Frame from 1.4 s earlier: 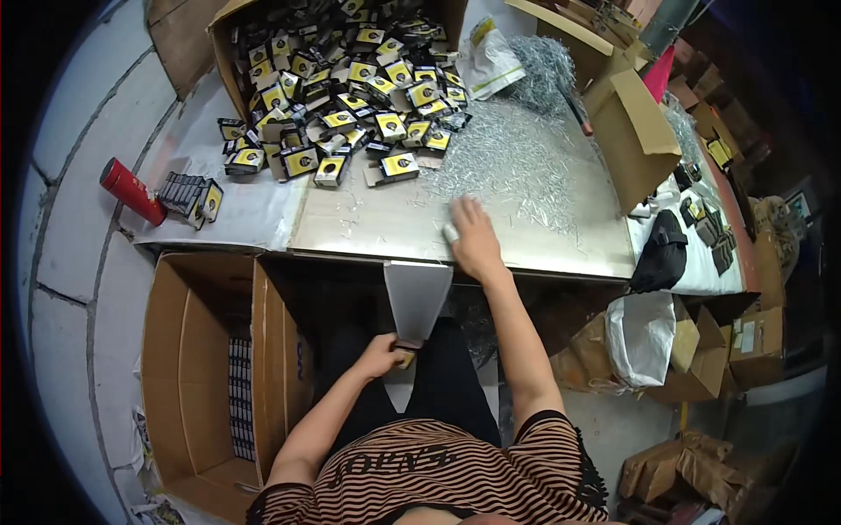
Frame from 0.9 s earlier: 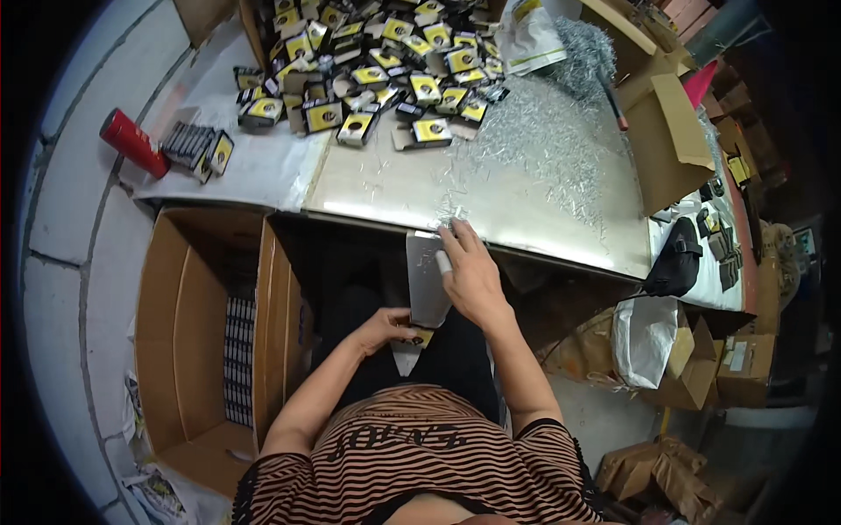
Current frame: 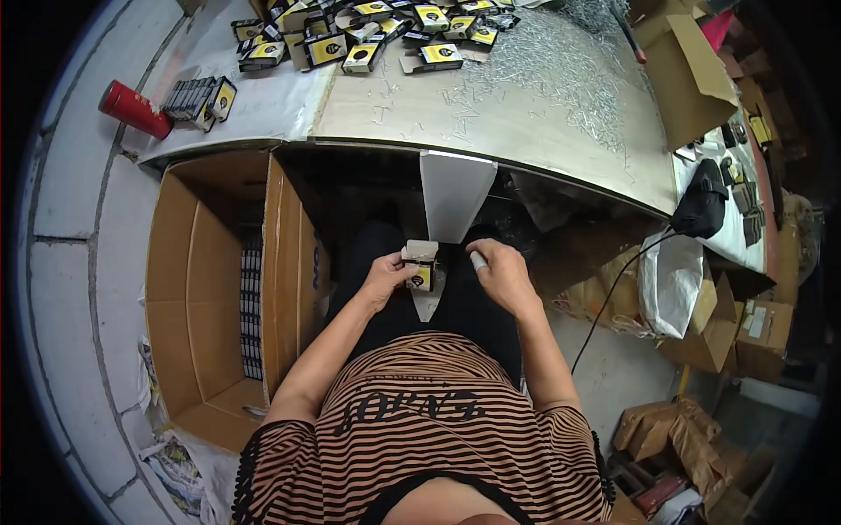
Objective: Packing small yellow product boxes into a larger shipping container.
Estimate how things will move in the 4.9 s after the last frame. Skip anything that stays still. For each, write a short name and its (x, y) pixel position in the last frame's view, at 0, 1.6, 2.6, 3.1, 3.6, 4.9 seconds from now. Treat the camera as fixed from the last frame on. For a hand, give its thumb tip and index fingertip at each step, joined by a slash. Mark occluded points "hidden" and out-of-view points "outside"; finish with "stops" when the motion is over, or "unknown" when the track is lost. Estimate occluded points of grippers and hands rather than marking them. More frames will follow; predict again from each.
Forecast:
small yellow and black box: (419, 273) (403, 249) (289, 128) (248, 83) stops
small yellow and black box: hidden hidden (277, 36) (382, 236) (440, 268) (455, 210)
left hand: (419, 267)/(421, 254) (404, 237)/(380, 180) (262, 44)/(269, 31) (388, 244)/(389, 216) (440, 261)/(447, 247) (330, 161)/(308, 126)
right hand: (479, 257)/(471, 248) (413, 218)/(407, 214) (559, 119)/(568, 94) (509, 111)/(514, 90) (468, 154)/(476, 124) (486, 203)/(480, 194)

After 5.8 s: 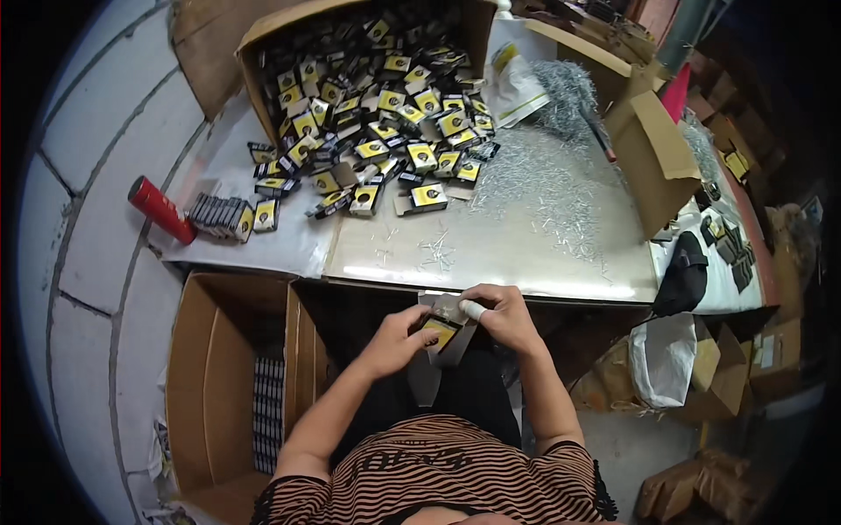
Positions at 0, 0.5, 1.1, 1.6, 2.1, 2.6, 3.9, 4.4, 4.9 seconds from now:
small yellow and black box: (438, 332) (441, 347) (437, 358) (433, 367) (429, 371) (422, 332) (262, 218) stops
small yellow and black box: hidden hidden hidden hidden hidden hidden (324, 196) (387, 349) (442, 379)
left hand: (433, 329)/(433, 307) (450, 352)/(436, 324) (443, 355)/(423, 322) (440, 366)/(424, 327) (431, 363)/(428, 339) (423, 344)/(430, 291) (339, 201)/(315, 195) (391, 352)/(392, 318) (446, 376)/(448, 365)
right hand: (466, 306)/(462, 300) (455, 323)/(440, 299) (459, 321)/(447, 325) (449, 345)/(444, 338) (450, 334)/(437, 322) (428, 295)/(420, 288) (538, 255)/(543, 237) (526, 245)/(526, 227) (467, 269)/(466, 242)

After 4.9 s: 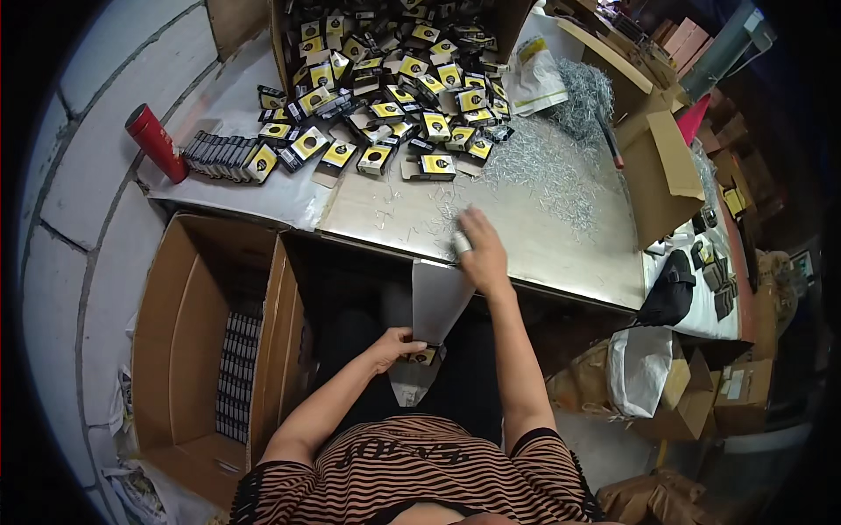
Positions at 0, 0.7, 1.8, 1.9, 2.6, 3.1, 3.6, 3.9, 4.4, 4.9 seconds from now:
small yellow and black box: (420, 354) (413, 354) (422, 322) (424, 334) (412, 333) (400, 331) (408, 317) (408, 293) (282, 175) (282, 175)
small yellow and black box: (307, 144) (307, 144) (307, 144) (307, 144) (307, 144) (307, 144) (307, 144) (307, 144) (308, 145) (348, 233)
left hand: (425, 352)/(428, 341) (418, 357)/(424, 342) (415, 326)/(415, 302) (416, 333)/(418, 313) (416, 334)/(405, 306) (409, 323)/(394, 279) (419, 309)/(412, 267) (409, 268)/(406, 252) (316, 157)/(301, 138) (359, 236)/(337, 177)
right hand: (463, 243)/(465, 216) (431, 352)/(419, 340) (459, 303)/(456, 298) (454, 310)/(452, 298) (430, 306)/(415, 287) (418, 303)/(412, 298) (427, 288)/(421, 282) (420, 268)/(411, 254) (461, 235)/(452, 208) (489, 219)/(493, 201)

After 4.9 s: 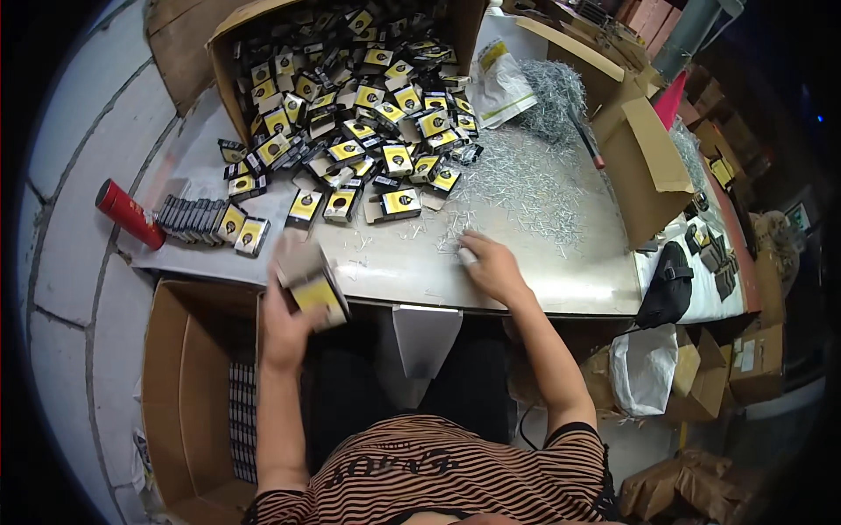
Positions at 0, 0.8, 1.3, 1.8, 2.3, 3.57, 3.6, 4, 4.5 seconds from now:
small yellow and black box: (317, 299) (412, 397) (414, 398) (414, 412) (398, 415) (273, 256) (257, 254) (253, 253) (249, 251)
small yellow and black box: (401, 202) (401, 202) (401, 202) (401, 202) (401, 202) (401, 202) (401, 202) (401, 202) (437, 200)
left hand: (328, 303)/(296, 242) (412, 382)/(418, 378) (414, 394)/(420, 374) (415, 402)/(418, 393) (412, 411)/(394, 389) (295, 257)/(282, 250) (274, 245)/(258, 235) (256, 227)/(242, 189) (417, 201)/(424, 193)
right hand: (466, 250)/(469, 229) (420, 306)/(420, 271) (441, 353)/(425, 324) (433, 385)/(425, 374) (411, 388)/(394, 353) (464, 295)/(461, 272) (486, 276)/(482, 253) (540, 242)/(544, 218) (519, 261)/(507, 237)

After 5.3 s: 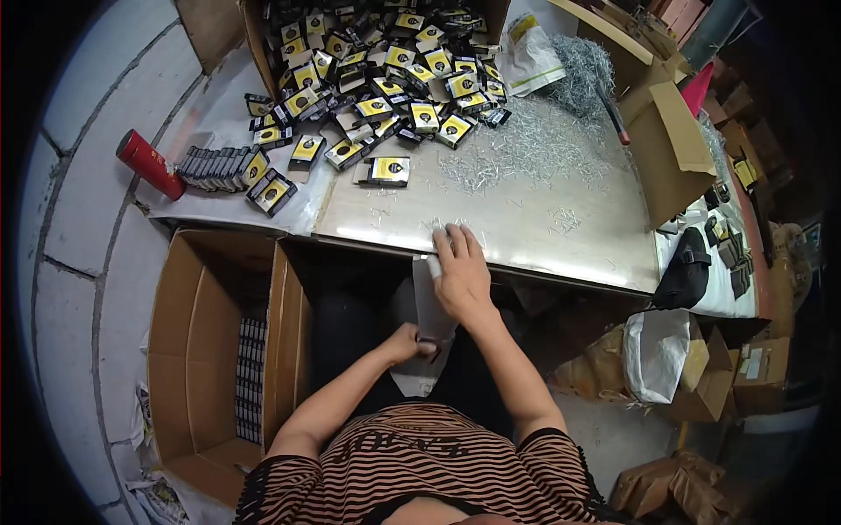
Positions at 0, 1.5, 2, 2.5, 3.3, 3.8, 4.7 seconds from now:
small yellow and black box: (427, 348) (415, 351) (416, 329) (224, 217) hidden hidden (270, 180)
small yellow and black box: (306, 151) (306, 151) (306, 151) (306, 151) (306, 151) (311, 117) (422, 343)
left hand: (432, 349)/(435, 340) (422, 343)/(403, 303) (417, 312)/(411, 290) (220, 196)/(216, 180) (288, 167)/(270, 138) (317, 132)/(322, 121) (417, 351)/(421, 339)
right hand: (440, 262)/(440, 234) (425, 325)/(420, 319) (426, 304)/(417, 289) (293, 231)/(310, 186) (444, 193)/(438, 173) (473, 184)/(484, 159) (448, 239)/(460, 211)

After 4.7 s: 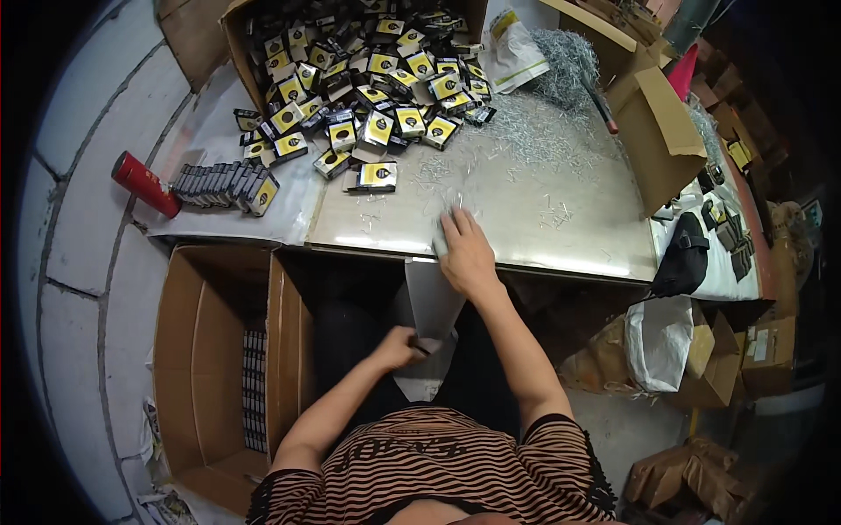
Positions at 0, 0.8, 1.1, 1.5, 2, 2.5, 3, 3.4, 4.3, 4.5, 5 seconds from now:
small yellow and black box: (422, 346) (430, 357) (422, 351) (419, 359) (420, 323) (410, 334) (413, 327) (410, 345) (423, 347) (402, 319) (276, 203)
left hand: (417, 354)/(421, 343) (422, 361)/(432, 333) (428, 355)/(434, 333) (422, 354)/(428, 345) (399, 330)/(390, 293) (410, 338)/(405, 303) (404, 320)/(398, 291) (418, 349)/(404, 322) (429, 331)/(415, 298) (397, 294)/(392, 276) (348, 161)/(347, 137)
right hand: (440, 242)/(451, 214) (466, 313)/(450, 284) (434, 352)/(421, 340) (447, 339)/(443, 328) (450, 310)/(440, 297) (431, 324)/(431, 303) (437, 305)/(436, 301) (431, 314)/(404, 290) (431, 320)/(419, 312) (415, 293)/(406, 279) (462, 186)/(470, 164)

